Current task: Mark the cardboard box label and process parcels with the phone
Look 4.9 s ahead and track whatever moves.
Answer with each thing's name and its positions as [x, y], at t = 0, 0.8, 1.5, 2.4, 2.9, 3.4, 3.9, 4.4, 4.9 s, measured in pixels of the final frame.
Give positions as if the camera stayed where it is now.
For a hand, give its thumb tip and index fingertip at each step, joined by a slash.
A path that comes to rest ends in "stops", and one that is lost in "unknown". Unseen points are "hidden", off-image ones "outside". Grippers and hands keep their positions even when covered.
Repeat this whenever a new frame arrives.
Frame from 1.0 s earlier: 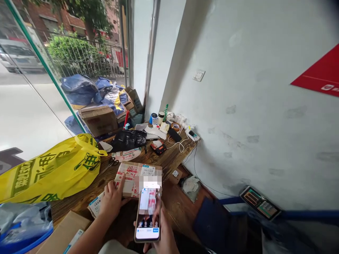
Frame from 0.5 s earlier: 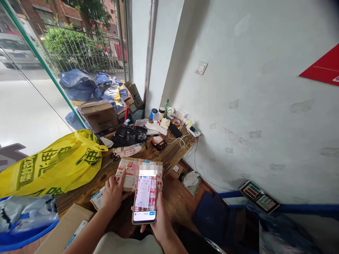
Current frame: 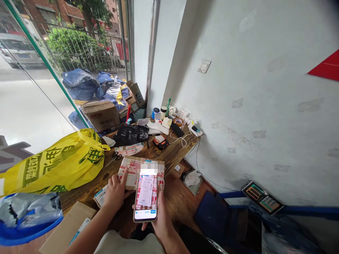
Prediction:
smartphone: [147, 194] [144, 186] [154, 193] [106, 220] [108, 217] [104, 221] [101, 225] [98, 231] [99, 232]
cardboard box with red-printed tape: [138, 173] [137, 172] [133, 182] stops
plain brown box with blue-white label: [70, 229] [70, 229] [70, 229] [54, 247] [53, 247] [43, 253] outside stops
small parcel with large white label: [102, 197] [102, 197] [108, 201] hidden hidden hidden hidden hidden hidden
left hand: [127, 186]/[126, 171] [127, 187]/[125, 169] [110, 216]/[97, 193] [71, 248]/[64, 236] [68, 247]/[63, 234] [69, 241]/[64, 226] [74, 233]/[72, 216] [76, 231]/[75, 215] [76, 232]/[74, 216]
right hand: [160, 189]/[144, 184] [157, 183]/[141, 180] [165, 190]/[157, 181] [115, 206]/[103, 213] [117, 204]/[108, 206] [115, 205]/[102, 207] unknown

